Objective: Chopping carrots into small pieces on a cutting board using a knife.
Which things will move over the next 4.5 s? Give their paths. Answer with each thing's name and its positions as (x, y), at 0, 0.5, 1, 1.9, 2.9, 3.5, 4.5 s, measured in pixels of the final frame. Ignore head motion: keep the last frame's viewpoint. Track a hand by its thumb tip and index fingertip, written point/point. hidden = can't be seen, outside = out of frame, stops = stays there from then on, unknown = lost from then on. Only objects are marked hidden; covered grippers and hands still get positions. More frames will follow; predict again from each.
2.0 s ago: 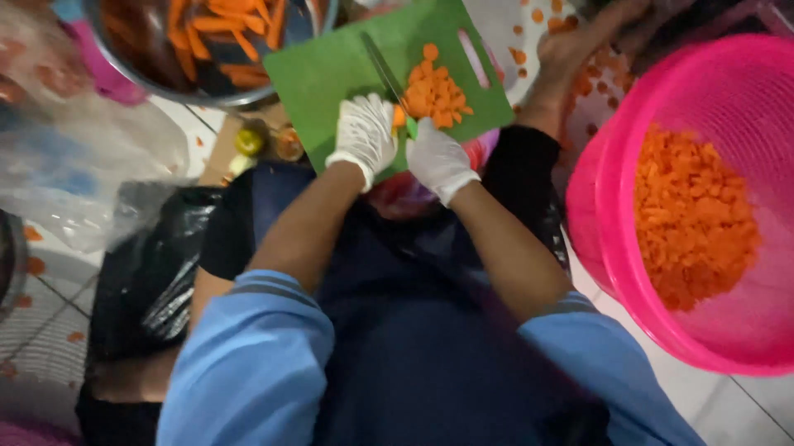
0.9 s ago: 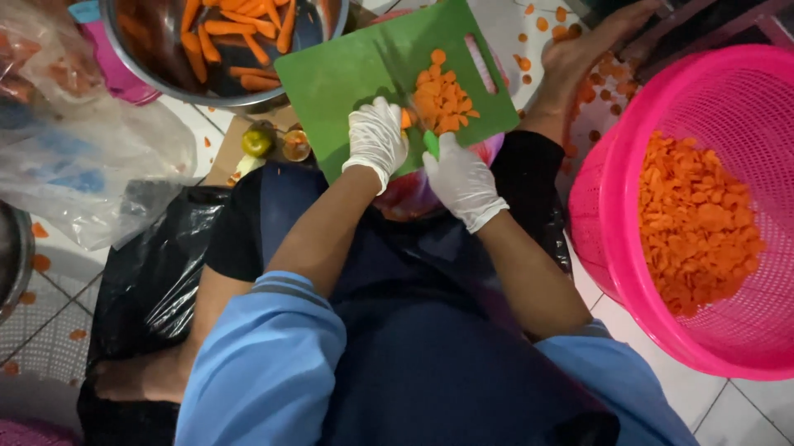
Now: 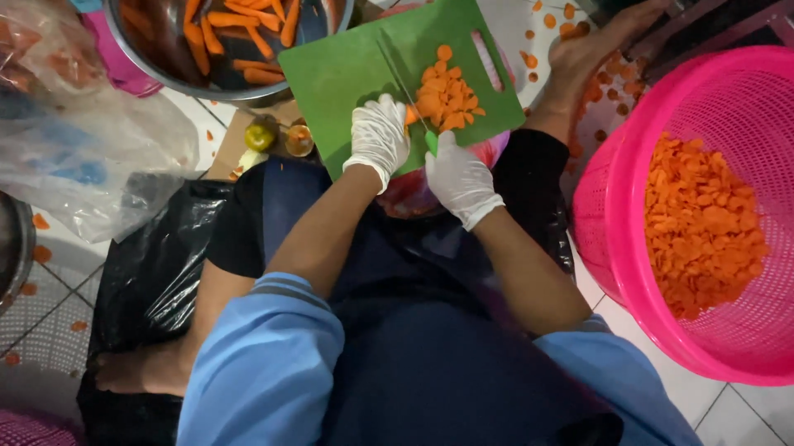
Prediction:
green-handled knife: (411, 99) (415, 102) (411, 94) (404, 104) (443, 121) stops
tapered carrot piece: (408, 115) (411, 116) (412, 113) (407, 121) (381, 114) (382, 106) (382, 106)
left hand: (404, 127)/(393, 119) (406, 127)/(396, 120) (405, 126)/(394, 112) (403, 129)/(392, 120) (414, 136)/(411, 107) (411, 135)/(410, 101) (415, 123)/(405, 94)
right hand: (429, 154)/(444, 151) (433, 158)/(449, 155) (430, 146)/(443, 140) (426, 154)/(440, 150) (453, 170)/(465, 174) (450, 167)/(465, 170) (448, 166)/(460, 166)

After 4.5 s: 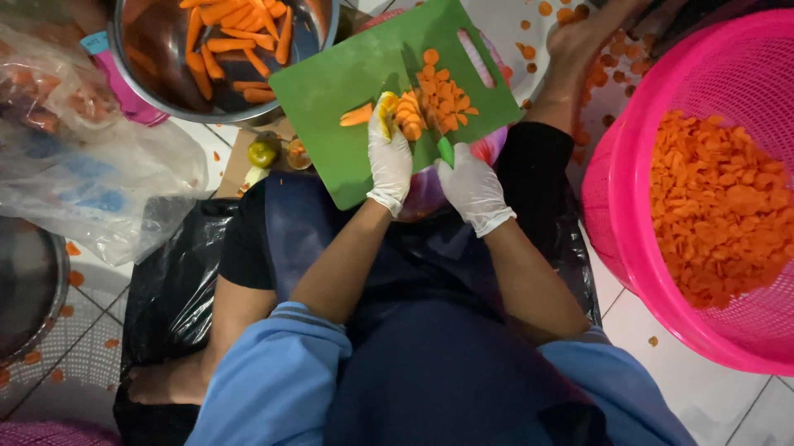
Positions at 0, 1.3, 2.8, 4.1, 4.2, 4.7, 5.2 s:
green-handled knife: (429, 114) (440, 140) (520, 123) (537, 138) (532, 139) (517, 141) (513, 139)
left hand: (406, 124)/(392, 95) (422, 97)/(420, 49) (395, 145)/(402, 112) (457, 137)/(458, 115) (452, 142)/(449, 119) (409, 252)/(412, 242) (403, 217)/(395, 217)
right hand: (439, 164)/(454, 163) (433, 175)/(452, 173) (501, 172)/(504, 161) (502, 189)/(508, 184) (501, 189)/(506, 185) (490, 194)/(496, 187) (487, 189)/(492, 180)

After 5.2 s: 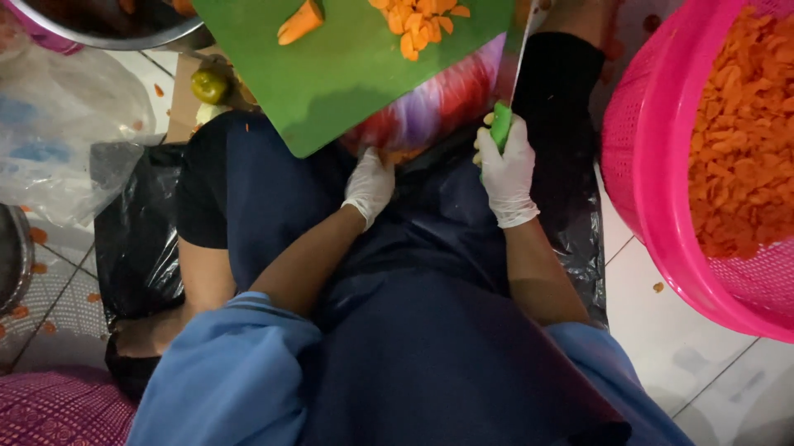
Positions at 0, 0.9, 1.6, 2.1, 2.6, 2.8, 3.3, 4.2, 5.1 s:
green-handled knife: (511, 81) (306, 22) (306, 22) (306, 22) (306, 22) (306, 22) (306, 22) (476, 14) (345, 14)
tapered carrot piece: (300, 22) (300, 22) (300, 22) (300, 22) (300, 22) (300, 22) (304, 6) (302, 33) (330, 2)
handful of carrot slices: (403, 156) (403, 156) (401, 157) (402, 157) (402, 109) (387, 27) hidden hidden hidden
left hand: (392, 161)/(384, 161) (401, 192)/(407, 177) (398, 161)/(396, 161) (400, 160)/(397, 157) (408, 132)/(403, 110) (386, 58)/(381, 38) (315, 19)/outside (378, 5)/outside (342, 15)/outside
right hand: (486, 131)/(493, 121) (427, 159)/(435, 152) (410, 163)/(421, 159) (412, 162)/(416, 155) (414, 113)/(411, 109) (405, 41)/(405, 44) (390, 93)/(402, 48) (499, 101)/(489, 83) (422, 102)/(438, 88)

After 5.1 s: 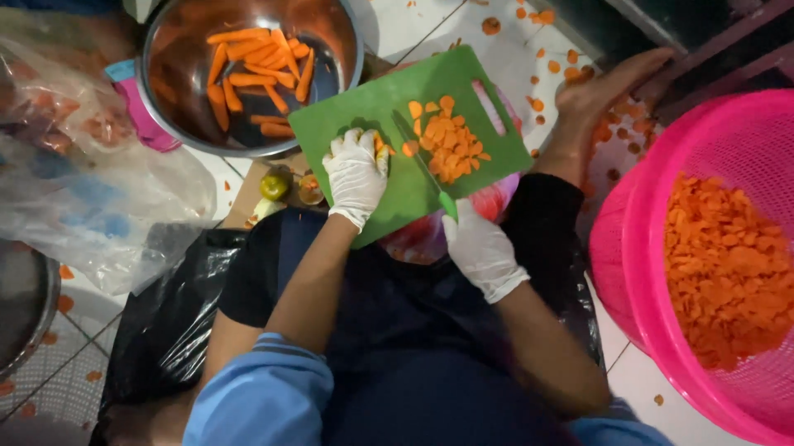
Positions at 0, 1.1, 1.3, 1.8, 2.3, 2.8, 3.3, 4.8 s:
green-handled knife: (424, 167) (480, 193) (507, 193) (473, 188) (432, 182) (439, 174) (434, 177) (404, 179)
tapered carrot piece: (380, 146) (390, 157) (392, 159) (391, 154) (393, 162) (391, 160) (399, 155) (409, 153)
left hand: (386, 154)/(375, 139) (402, 148)/(394, 120) (404, 113)/(403, 87) (394, 164)/(388, 143) (378, 167)/(384, 150) (373, 161)/(382, 150) (386, 148)/(380, 151) (392, 163)/(393, 156)
right hand: (445, 220)/(456, 210) (482, 228)/(482, 213) (502, 242)/(500, 224) (454, 244)/(468, 226) (427, 237)/(438, 226) (438, 215)/(450, 208) (433, 222)/(443, 213) (444, 217)/(459, 205)

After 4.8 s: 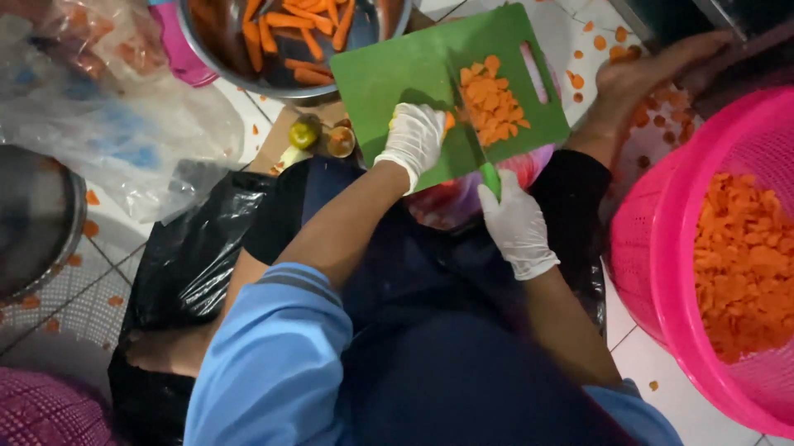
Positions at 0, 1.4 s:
green-handled knife: (471, 134) (458, 121)
right hand: (482, 188)/(497, 178) (473, 170)/(485, 165)

